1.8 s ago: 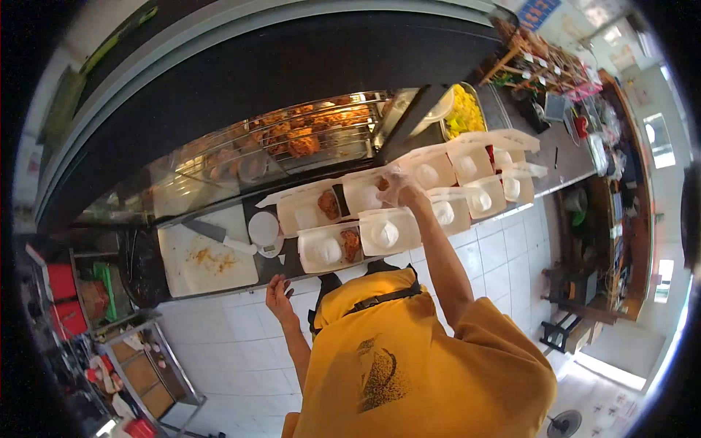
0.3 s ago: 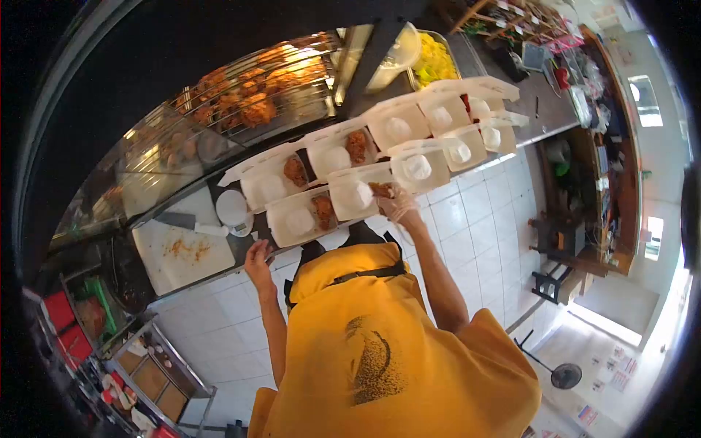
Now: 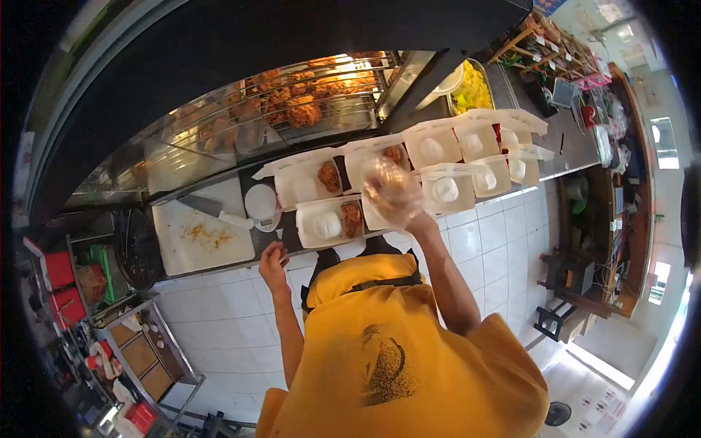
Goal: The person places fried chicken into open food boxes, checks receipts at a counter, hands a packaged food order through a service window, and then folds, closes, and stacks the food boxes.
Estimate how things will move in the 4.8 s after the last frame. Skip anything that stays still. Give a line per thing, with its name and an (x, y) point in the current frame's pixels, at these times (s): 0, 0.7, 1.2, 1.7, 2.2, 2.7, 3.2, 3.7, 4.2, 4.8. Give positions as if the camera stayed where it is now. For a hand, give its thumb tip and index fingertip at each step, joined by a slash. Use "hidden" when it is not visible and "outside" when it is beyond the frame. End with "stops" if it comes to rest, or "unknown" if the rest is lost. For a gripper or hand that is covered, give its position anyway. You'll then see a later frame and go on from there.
fried chicken piece: hidden (311, 114) (461, 187) stops
fried chicken piece: hidden hidden hidden hidden hidden hidden (348, 123) (331, 125) (461, 139) (443, 143)
left hand: (276, 250)/(276, 243) (271, 283)/(268, 276) (287, 242)/(286, 237) (282, 270)/(282, 264) (267, 302)/(264, 296) (274, 257)/(271, 250) (323, 208)/(319, 200) (289, 248)/(287, 241) (277, 264)/(276, 257) (308, 273)/(305, 266)
right hand: (368, 190)/(369, 177) (306, 126)/(314, 97) (458, 199)/(466, 191) (344, 116)/(347, 89) (372, 58)/(372, 48) (341, 96)/(346, 78) (367, 138)/(374, 109) (335, 139)/(336, 119) (458, 150)/(452, 135) (438, 146)/(437, 146)

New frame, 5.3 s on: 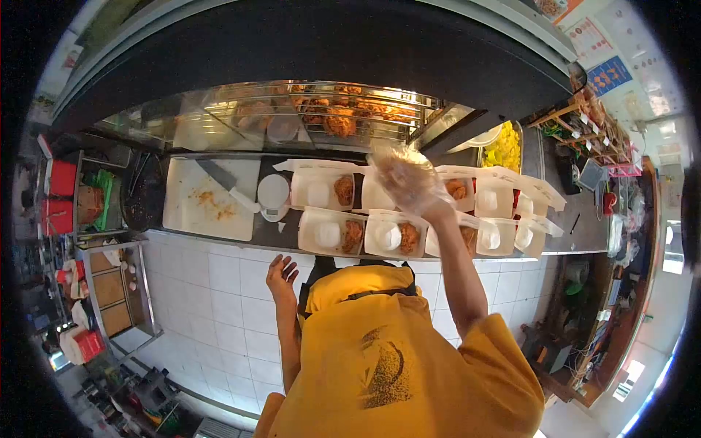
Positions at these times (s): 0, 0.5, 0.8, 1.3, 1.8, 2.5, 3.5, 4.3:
fried chicken piece: hidden hidden (349, 125) (508, 195) (506, 202) (506, 202) hidden hidden
left hand: (278, 262)/(281, 255) (236, 268)/(240, 261) (237, 247)/(242, 240) (270, 227)/(273, 219) (284, 224)/(287, 217) (495, 296)/(491, 302) (618, 294)/(616, 295) (633, 266)/(632, 267)
right hand: (380, 179)/(380, 164) (298, 104)/(306, 97) (368, 139)/(364, 136) (507, 199)/(512, 196) (374, 182)/(374, 163) (541, 320)/(541, 313) (506, 350)/(505, 346) (598, 319)/(594, 320)

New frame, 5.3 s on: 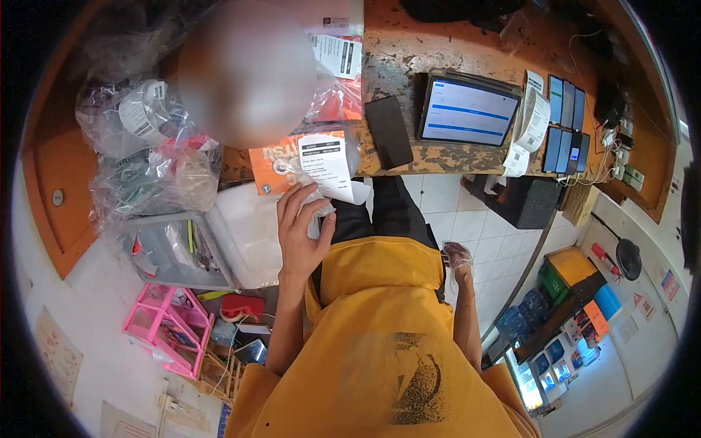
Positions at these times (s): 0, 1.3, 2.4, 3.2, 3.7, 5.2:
small clear plastic bag with receipt: hidden (289, 51) (229, 99) (246, 97) (244, 91) (261, 89)
left hand: (329, 215)/(325, 203) (293, 98)/(294, 84) (211, 96)/(206, 79) (241, 71)/(248, 64) (229, 66)/(236, 49) (281, 77)/(279, 46)
right hand: (446, 247)/(445, 245) (447, 246)/(444, 242) (467, 226)/(465, 224) (462, 230)/(462, 227) (458, 233)/(456, 232) (439, 234)/(437, 232)

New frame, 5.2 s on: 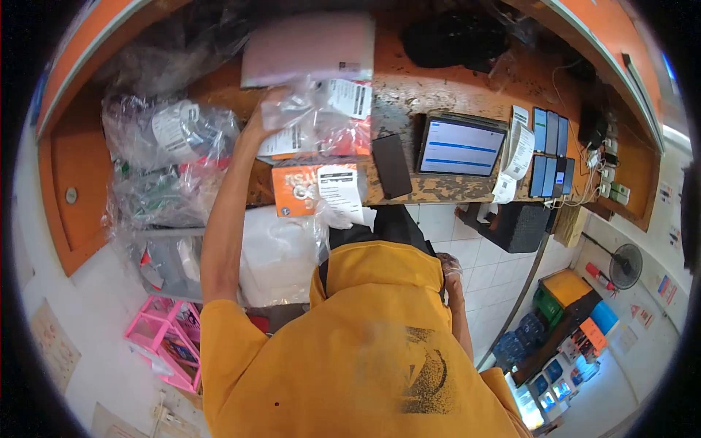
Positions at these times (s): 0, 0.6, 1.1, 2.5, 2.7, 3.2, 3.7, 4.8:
bagged red food box with receipt: (344, 117) (344, 117) (344, 117) (464, 160) (461, 165) (468, 166) hidden hidden
left hand: (302, 113)/(300, 85) (278, 118)/(267, 100) (354, 113)/(359, 82) (481, 280)/(494, 253) (478, 281)/(490, 255) (488, 272)/(492, 240) (424, 339)/(431, 340) (321, 277)/(318, 275)
right hand: (435, 257)/(433, 256) (433, 266)/(428, 263) (435, 265)/(429, 260) (476, 222)/(489, 172) (476, 228)/(489, 175) (496, 220)/(497, 179) unknown

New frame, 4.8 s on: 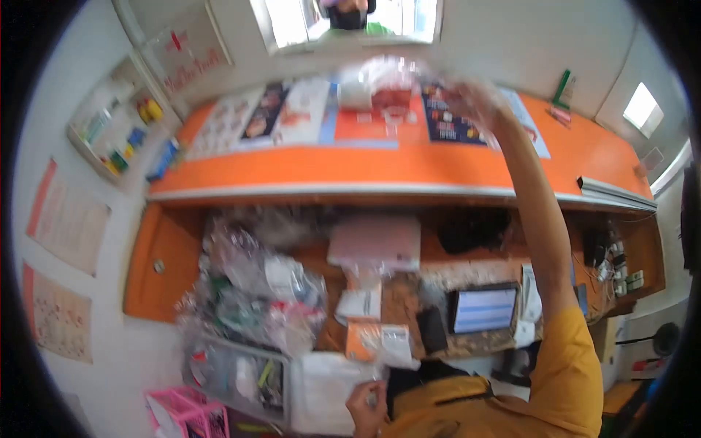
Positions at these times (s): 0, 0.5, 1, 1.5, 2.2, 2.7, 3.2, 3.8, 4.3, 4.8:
left hand: (381, 386)/(379, 384) (478, 368)/(477, 364) outside unknown
right hand: (452, 80)/(443, 84) (525, 374)/(526, 360) (502, 418)/(493, 408) outside unknown

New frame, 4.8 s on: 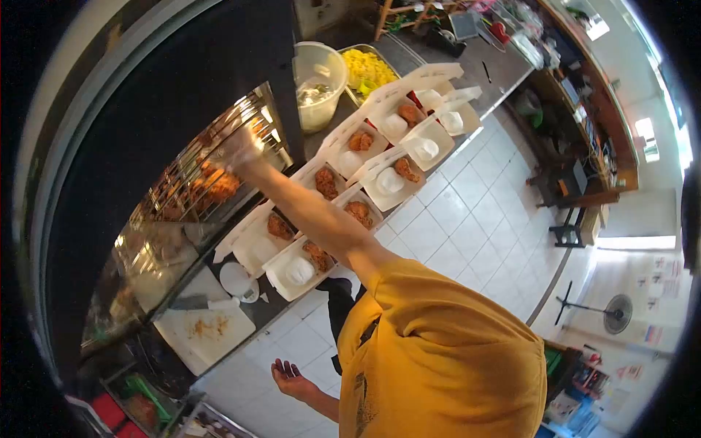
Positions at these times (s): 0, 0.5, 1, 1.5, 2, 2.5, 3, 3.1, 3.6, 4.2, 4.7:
fried chicken piece: hidden (302, 202) (435, 131) (434, 137) stops
fried chicken piece: hidden (333, 196) (447, 136) (473, 115) (468, 121) stops
fried chicken piece: hidden hidden hidden hidden hidden hidden hidden hidden (395, 155) (447, 95) (439, 88)
left hand: (273, 372)/(273, 363) (283, 319)/(284, 311) (324, 277)/(322, 273) (340, 279)/(337, 275) (321, 299)/(320, 296) (301, 368)/(300, 362) (310, 379)/(310, 373) (305, 375)/(305, 368) (288, 309)/(288, 303) (325, 310)/(323, 306) (320, 307)/(319, 301)
right hand: (226, 127)/(219, 121) (331, 200)/(330, 174) (444, 136)/(449, 128) (471, 116)/(476, 111) (468, 139)/(463, 132) (227, 193)/(221, 167) (205, 149)/(200, 127) (215, 162)/(208, 141) (410, 154)/(397, 141) (452, 77)/(452, 73) (406, 175)/(402, 163)

